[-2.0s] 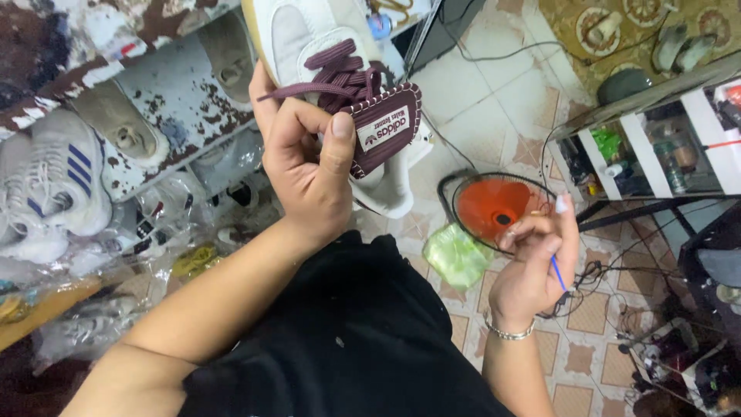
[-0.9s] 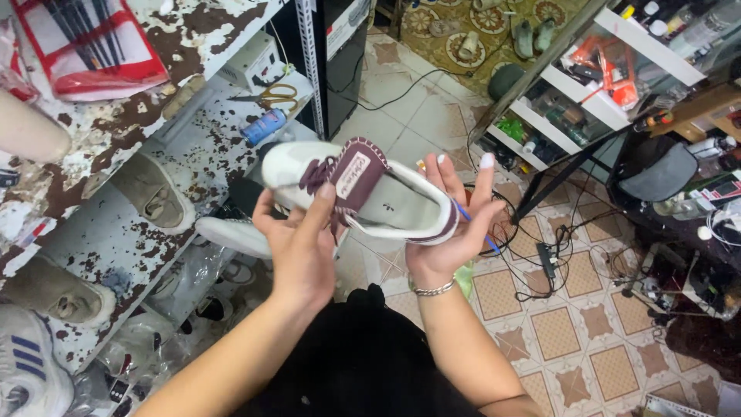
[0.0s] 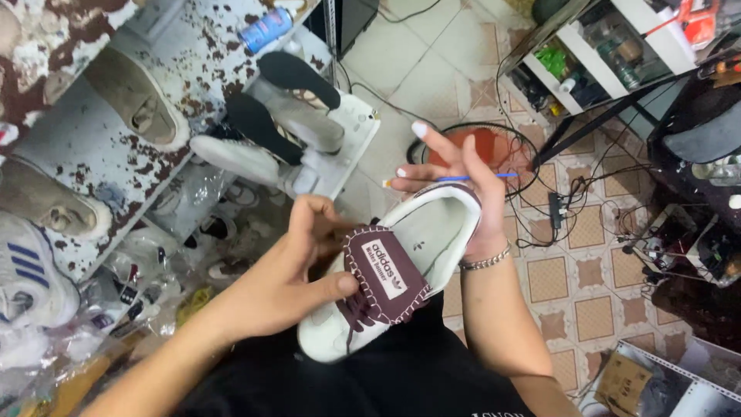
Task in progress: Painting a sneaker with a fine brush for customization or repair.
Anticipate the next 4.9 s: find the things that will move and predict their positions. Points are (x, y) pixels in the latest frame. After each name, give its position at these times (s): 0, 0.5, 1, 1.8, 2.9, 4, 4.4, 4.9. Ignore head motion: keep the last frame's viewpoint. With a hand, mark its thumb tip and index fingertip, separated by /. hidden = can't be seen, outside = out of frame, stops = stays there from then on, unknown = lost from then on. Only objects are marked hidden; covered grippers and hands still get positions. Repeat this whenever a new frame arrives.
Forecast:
white and maroon sneaker: (391, 271) (408, 275) (397, 270) (386, 257) (374, 213) (378, 246) (386, 253) (388, 254)
blue fine paintbrush: (452, 178) (468, 175) (463, 174) (586, 241) (568, 249) (554, 236) (488, 255) (481, 250)
left hand: (359, 284)/(356, 248) (382, 333)/(363, 321) (363, 328)/(341, 320) (352, 308)/(330, 303) (350, 286)/(329, 287) (345, 291)/(312, 289) (347, 307)/(304, 299) (350, 313)/(305, 303)
right hand: (484, 136)/(423, 126) (512, 133)/(447, 114) (492, 139)/(439, 122) (630, 256)/(618, 236) (573, 239)/(590, 227) (556, 225)/(578, 211) (477, 248)/(517, 229) (461, 246)/(502, 227)

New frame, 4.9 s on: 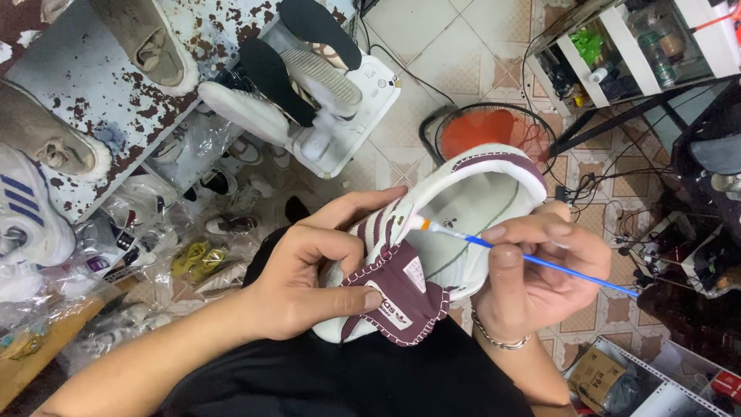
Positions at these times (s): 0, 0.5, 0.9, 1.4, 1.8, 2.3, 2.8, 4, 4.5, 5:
white and maroon sneaker: (423, 247) (419, 238) (413, 230) (412, 229) (413, 230) (418, 233) (419, 230) (412, 249) stops
blue fine paintbrush: (523, 256) (536, 264) (529, 269) (529, 276) (533, 278) (539, 267) (542, 263) (518, 255) (515, 275) (508, 289)
left hand: (375, 303)/(328, 287) (374, 302)/(333, 293) (369, 295)/(334, 290) (371, 294)/(341, 290) (372, 297)/(341, 292) (369, 303)/(335, 299) (373, 301)/(341, 298) (354, 299)/(310, 287) stops
right hand: (503, 249)/(550, 234) (511, 246)/(564, 235) (496, 251)/(559, 236) (489, 251)/(558, 241) (493, 252)/(558, 244) (513, 247)/(573, 233) (510, 245)/(575, 232) (482, 236)/(541, 221) (470, 239)/(517, 232) (460, 260)/(515, 253)

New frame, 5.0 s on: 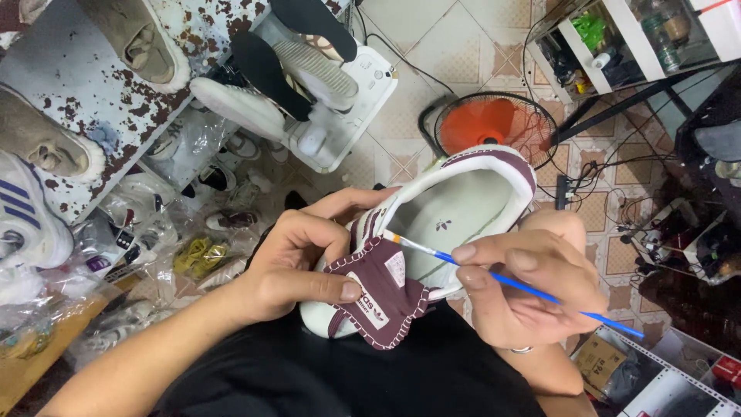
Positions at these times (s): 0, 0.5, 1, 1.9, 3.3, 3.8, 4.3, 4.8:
white and maroon sneaker: (410, 243) (411, 246) (412, 247) (403, 171) (407, 160) (409, 162) (397, 174) (387, 216)
blue fine paintbrush: (512, 284) (519, 277) (513, 276) (574, 256) (539, 284) (535, 278) (566, 279) (566, 237)
left hand: (348, 294)/(310, 285) (350, 295)/(309, 286) (352, 298)/(307, 288) (350, 257)/(331, 255) (348, 249)/(329, 245) (348, 250)/(329, 246) (345, 249)/(325, 249) (349, 268)/(313, 269)
right hand: (462, 254)/(519, 248) (464, 255)/(517, 254) (472, 239)/(514, 239) (549, 231)/(599, 220) (500, 247)/(552, 247) (502, 241)/(553, 238) (531, 238)/(586, 241) (551, 206)/(612, 213)

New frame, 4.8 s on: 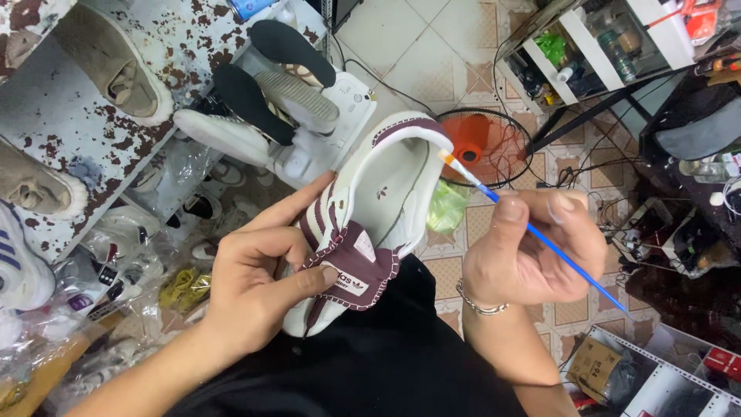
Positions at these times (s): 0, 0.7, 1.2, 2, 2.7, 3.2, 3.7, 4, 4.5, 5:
white and maroon sneaker: (364, 226) (369, 225) (366, 224) (370, 223) (369, 224) (369, 225) (371, 222) (369, 219) (382, 223) (377, 229)
blue fine paintbrush: (533, 231) (530, 227) (534, 234) (538, 249) (526, 245) (529, 246) (529, 244) (549, 266) (461, 125) (455, 127)
left hand: (331, 280)/(295, 284) (336, 283)/(297, 289) (333, 282)/(295, 290) (334, 282)/(296, 290) (332, 285)/(295, 292) (330, 285)/(294, 292) (329, 280)/(291, 287) (329, 277)/(293, 283) (363, 256)/(334, 260) (377, 280)/(345, 168)
right hand: (517, 202)/(571, 203) (508, 191)/(556, 194) (519, 199)/(566, 206) (519, 221)/(574, 228) (502, 219)/(548, 232) (508, 221)/(553, 234) (510, 223)/(553, 233) (529, 238)/(567, 247) (478, 120)/(479, 109) (473, 116)/(465, 102)

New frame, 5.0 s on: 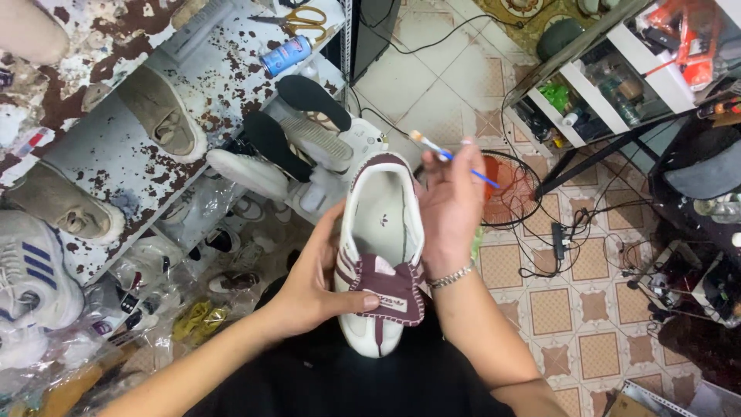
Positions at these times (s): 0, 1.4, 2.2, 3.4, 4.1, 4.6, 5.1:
white and maroon sneaker: (381, 255) (267, 228) (126, 294) (111, 300) hidden hidden (113, 254)
blue fine paintbrush: (455, 161) outside (98, 38) (104, 40) hidden hidden hidden
left hand: (378, 302)/(352, 197) (257, 291)/(276, 224) (8, 289)/(90, 229) (38, 286)/(106, 262) unknown
right hand: (471, 151)/(464, 138) outside (69, 36)/(78, 28) (60, 18)/(82, 5) unknown

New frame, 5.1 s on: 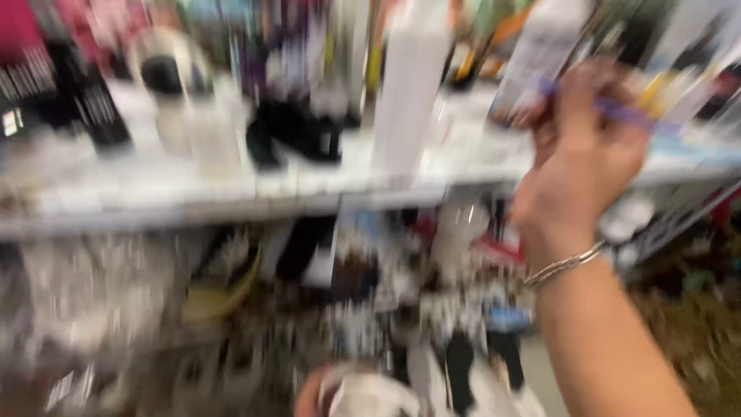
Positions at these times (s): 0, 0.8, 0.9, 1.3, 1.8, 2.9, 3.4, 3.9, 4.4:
white and maroon sneaker: (370, 400) outside (407, 407) (435, 388) (446, 387) stops
blue fine paintbrush: (602, 104) (527, 317) (528, 335) (528, 391) outside outside outside outside outside
left hand: (323, 369)/(360, 372) (345, 371)/(381, 376) (349, 368)/(385, 366) (368, 360)/(402, 352) (372, 371)/(409, 355) (369, 378)/(409, 361) stops
right hand: (575, 78)/(578, 82) (533, 301)/(532, 301) (533, 319)/(534, 315) (531, 380)/(537, 375) outside outside stops

